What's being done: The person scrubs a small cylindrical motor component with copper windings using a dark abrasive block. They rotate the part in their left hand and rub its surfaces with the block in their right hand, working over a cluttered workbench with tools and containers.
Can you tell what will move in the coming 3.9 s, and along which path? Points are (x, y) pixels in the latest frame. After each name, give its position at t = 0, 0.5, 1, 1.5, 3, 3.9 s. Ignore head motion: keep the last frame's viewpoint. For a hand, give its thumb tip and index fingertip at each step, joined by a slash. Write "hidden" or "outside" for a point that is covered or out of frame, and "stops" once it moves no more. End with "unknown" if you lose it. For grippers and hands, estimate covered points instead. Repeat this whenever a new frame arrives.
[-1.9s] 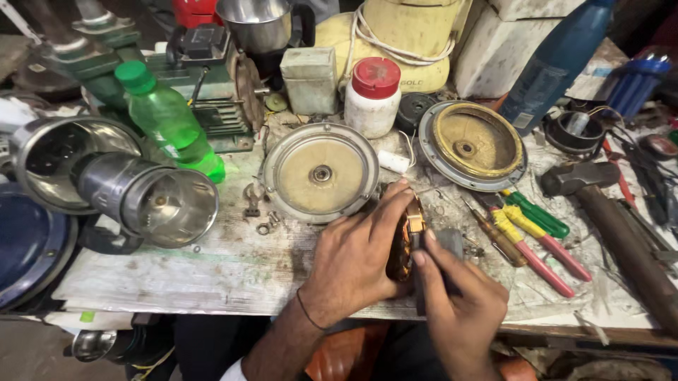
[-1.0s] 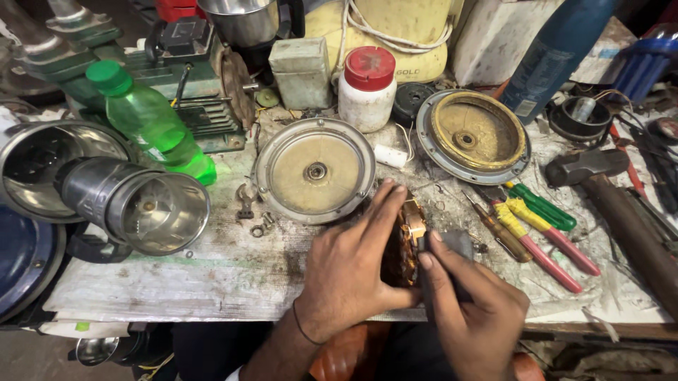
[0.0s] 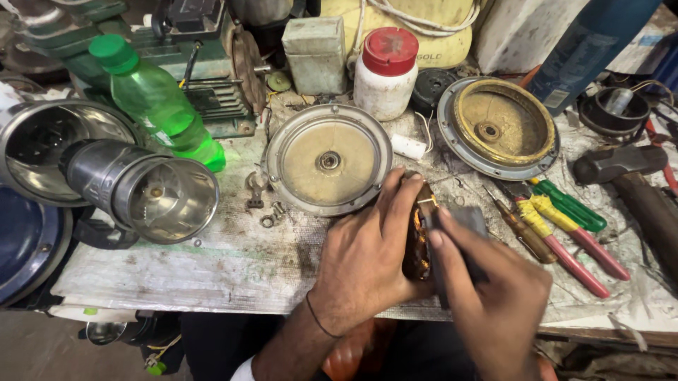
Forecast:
motor stator with copper windings and shaft: (421, 233) (429, 233) (427, 238) (424, 234) (434, 237) (444, 220)
dark abrasive block: (459, 241) (473, 251) (471, 229) (466, 268) (488, 235) (489, 238)
left hand: (443, 273)/(411, 177) (444, 268)/(421, 178) (441, 270)/(423, 178) (428, 266)/(416, 175) (442, 305)/(430, 178) (458, 258)/(448, 199)
right hand: (436, 235)/(446, 207) (448, 235)/(461, 209) (448, 230)/(460, 206) (434, 247)/(450, 220) (480, 251)/(486, 200) (470, 260)/(469, 221)

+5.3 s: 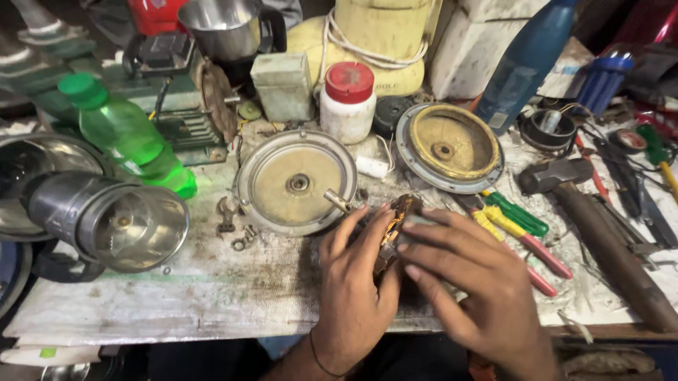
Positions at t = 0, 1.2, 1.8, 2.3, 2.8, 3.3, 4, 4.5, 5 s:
motor stator with copper windings and shaft: (393, 233) (389, 238) (384, 243) (398, 243) (407, 237) (407, 239) (408, 249) (404, 249) (399, 246)
dark abrasive block: (429, 256) hidden (422, 263) (441, 267) (438, 259) (462, 246) (463, 253) (452, 262) (442, 270)
left hand: (396, 260)/(388, 212) (396, 260)/(382, 214) (389, 263)/(379, 223) (403, 272)/(391, 226) (414, 267)/(402, 221) (417, 259)/(396, 222) (418, 264)/(398, 232) (413, 267)/(394, 232) (410, 264)/(391, 230)
right hand: (418, 260)/(410, 237) (411, 254)/(410, 231) (405, 267)/(406, 240) (414, 273)/(415, 246) (417, 279)/(415, 247) (432, 255)/(431, 217) (428, 263)/(431, 238) (425, 270)/(425, 242) (422, 273)/(418, 245)

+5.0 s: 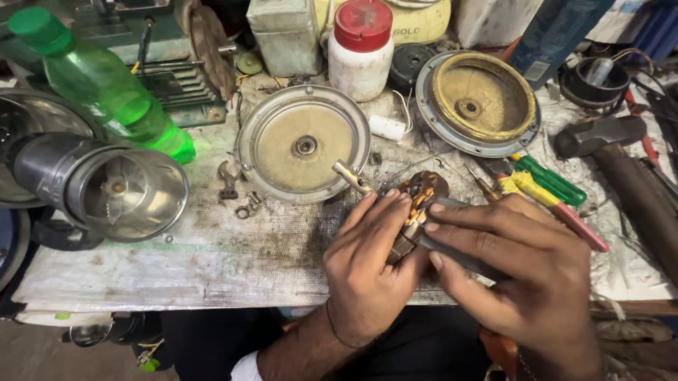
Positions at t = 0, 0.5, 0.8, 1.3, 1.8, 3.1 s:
dark abrasive block: (461, 241) (464, 246) (479, 229) (462, 236) (451, 236) (496, 190)
right hand: (438, 243)/(435, 214) (431, 239)/(431, 207) (439, 228)/(440, 202) (436, 239)/(440, 210) (429, 250)/(430, 226) (504, 198)/(494, 176)

